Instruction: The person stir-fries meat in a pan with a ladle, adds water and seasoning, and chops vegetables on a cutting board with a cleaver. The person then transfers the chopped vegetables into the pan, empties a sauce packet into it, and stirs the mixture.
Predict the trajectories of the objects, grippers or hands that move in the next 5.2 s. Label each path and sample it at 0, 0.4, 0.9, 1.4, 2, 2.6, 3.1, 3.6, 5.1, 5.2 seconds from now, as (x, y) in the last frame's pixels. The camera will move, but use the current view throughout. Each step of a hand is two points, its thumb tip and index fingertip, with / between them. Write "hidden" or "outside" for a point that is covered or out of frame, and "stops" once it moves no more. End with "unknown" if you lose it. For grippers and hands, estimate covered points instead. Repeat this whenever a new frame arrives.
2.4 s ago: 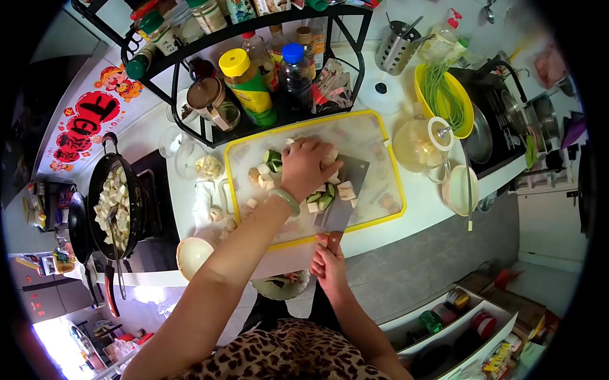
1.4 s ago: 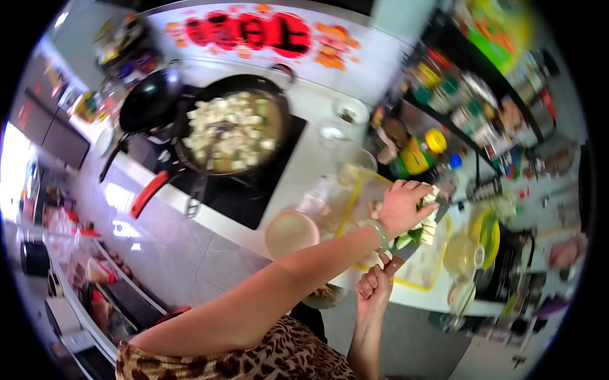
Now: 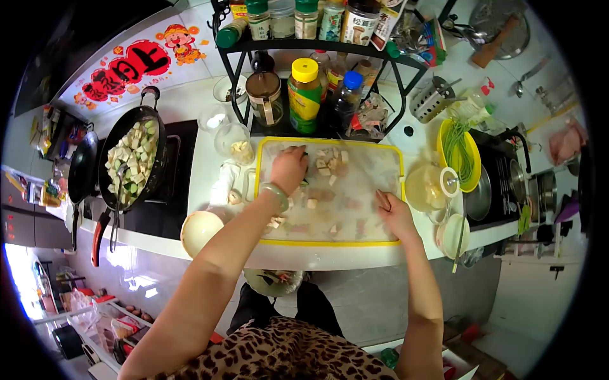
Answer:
cleaver with wooden handle: (369, 182) (347, 178) (335, 170) (384, 181) (334, 205) (289, 203) (101, 149) (297, 179) (312, 213) (306, 212)
chopped vegetable pieces: (325, 169) (325, 169) (324, 190) (325, 197) (331, 204) (328, 149) (134, 155) stops
left hand: (296, 144)/(295, 133) (334, 190)/(336, 175) (287, 180)/(277, 166) (300, 164)/(297, 152) (320, 181)/(311, 158) (286, 144)/(271, 119) (94, 126)/(94, 119) (227, 169)/(232, 157) (293, 199)/(287, 183) (292, 197)/(284, 182)
right hand: (373, 195)/(372, 183) (375, 204)/(372, 193) (365, 184)/(362, 175) (386, 217)/(381, 210) (315, 244)/(313, 235) (278, 232)/(283, 219) (117, 176)/(121, 164) (308, 222)/(303, 208) (317, 252)/(311, 245) (304, 255)/(299, 247)

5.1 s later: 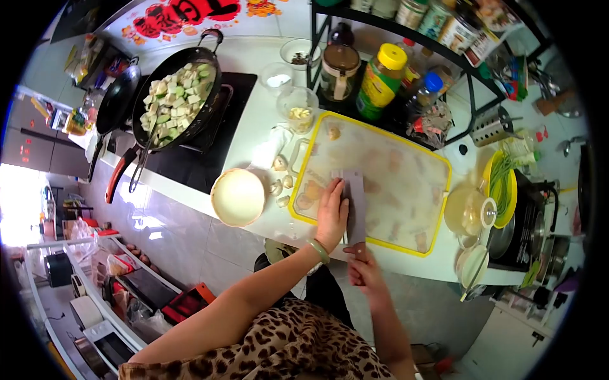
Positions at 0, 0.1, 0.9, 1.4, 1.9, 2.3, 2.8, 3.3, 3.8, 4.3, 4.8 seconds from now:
cleaver with wooden handle: (353, 206) (347, 203) (125, 120) (229, 148) (398, 207) (165, 210) stops
metal ladle: (147, 149) (147, 149) (147, 149) (147, 149) (147, 149) (147, 149) (157, 111) (163, 82) (166, 111) (175, 68) (178, 76)
left hand: (336, 186)/(335, 168) (335, 184)/(332, 166) (146, 76)/(147, 71) (155, 87)/(150, 88) (88, 175)/(106, 175) (63, 181)/(75, 190) (89, 173)/(95, 165) (100, 163)/(110, 162) (99, 168)/(109, 167) stops
right hand: (343, 246)/(339, 237) (330, 245)/(326, 236) (213, 168)/(211, 148) (284, 204)/(280, 183) (384, 206)/(374, 200) (256, 192)/(258, 179) (134, 130)/(155, 101) (140, 96)/(154, 97) (157, 123)/(166, 123) (163, 83)/(172, 81) (152, 118)/(164, 117)

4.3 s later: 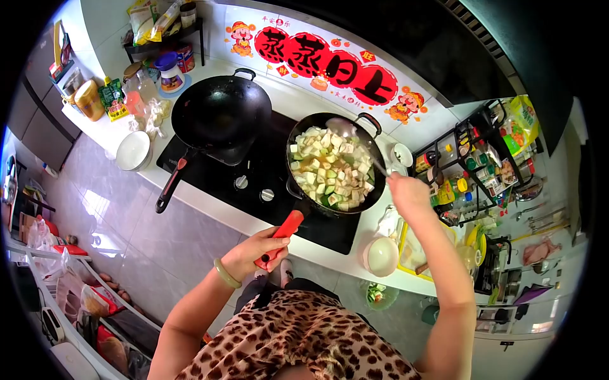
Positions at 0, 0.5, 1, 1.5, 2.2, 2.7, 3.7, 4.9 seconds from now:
metal ladle: (364, 148) (393, 169) (378, 152) (338, 167) (345, 193) (367, 185) (361, 186) (369, 145)
left hand: (280, 223)/(285, 225) (281, 224)/(283, 226) (281, 223)/(285, 224) (281, 226)/(286, 224) (280, 225)/(286, 223) (279, 225)/(287, 224) (295, 232)/(298, 233) (294, 231)/(297, 231)
right hand: (382, 168)/(388, 170) (416, 207)/(423, 209) (399, 172)/(405, 175) (378, 180)/(378, 177) (381, 211)/(384, 212) (394, 205)/(399, 207) (374, 220)/(379, 224) (386, 164)/(389, 168)

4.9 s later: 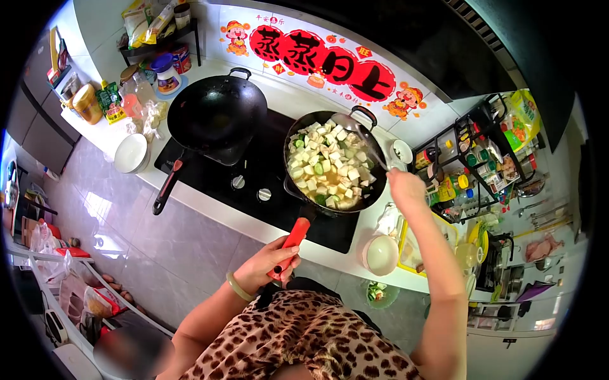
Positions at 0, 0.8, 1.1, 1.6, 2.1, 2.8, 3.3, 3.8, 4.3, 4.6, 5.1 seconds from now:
metal ladle: (366, 142) (352, 175) (351, 182) (349, 195) (351, 202) stops
left hand: (289, 231)/(293, 231) (288, 235)/(297, 226) (288, 234)/(296, 229) (286, 232)/(297, 224) (246, 212)/(261, 208) (184, 223)/(194, 219) (194, 234)/(203, 231) (227, 240)/(235, 240) (288, 271)/(292, 270) (335, 292)/(336, 290) (402, 283)/(402, 283)
right hand: (384, 162)/(388, 165) (375, 194)/(381, 198) (376, 212)/(381, 215) (381, 227)/(386, 214) unknown

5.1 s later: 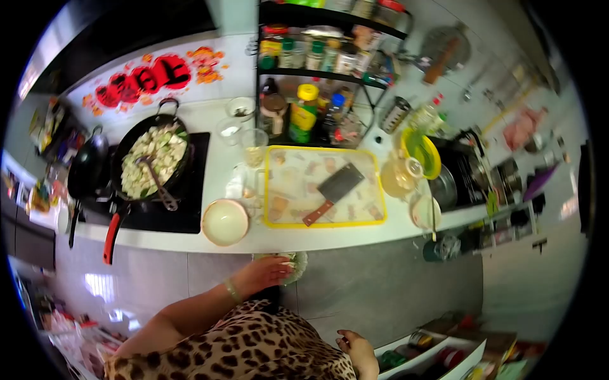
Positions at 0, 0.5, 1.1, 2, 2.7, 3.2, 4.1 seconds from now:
silver foil sauce packet: (348, 128) (348, 128) (353, 127) (347, 226) (345, 267) (349, 264) (355, 251)
left hand: (270, 244)/(279, 244) (294, 219)/(303, 216) (266, 247)/(274, 242) (324, 212)/(329, 207) (326, 239)/(327, 237) (330, 238)/(328, 237) (337, 215)/(344, 218)
right hand: (330, 325)/(331, 318) (364, 243)/(365, 240) (347, 122)/(346, 125) (345, 197)/(354, 204) (332, 244)/(340, 241) (356, 244)/(362, 240) (381, 207)/(367, 219)

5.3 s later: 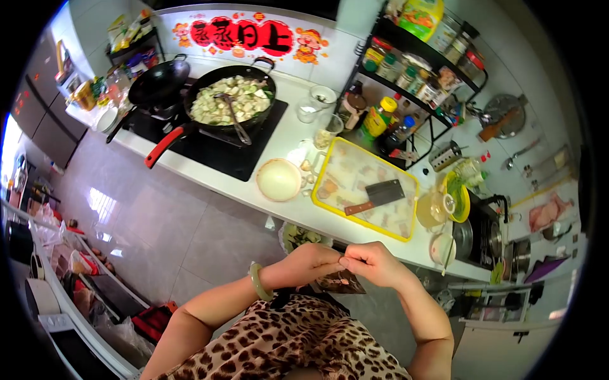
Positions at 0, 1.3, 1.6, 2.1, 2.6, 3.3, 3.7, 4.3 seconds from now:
silver foil sauce packet: (339, 280) (257, 93) (228, 80) (210, 68) (230, 62) (236, 51) stops
left hand: (335, 253)/(328, 253) (228, 95)/(229, 81) (206, 87)/(206, 74) (195, 58)/(202, 57) (222, 65)/(226, 71) (229, 58)/(230, 63) (227, 58)/(231, 64) (231, 57)/(235, 58)
right hand: (335, 248)/(347, 250) (298, 56)/(293, 64) (272, 38)/(267, 45) (243, 62)/(238, 80) (232, 67)/(237, 75) (238, 46)/(240, 60) (237, 55)/(242, 59) (234, 56)/(237, 64)

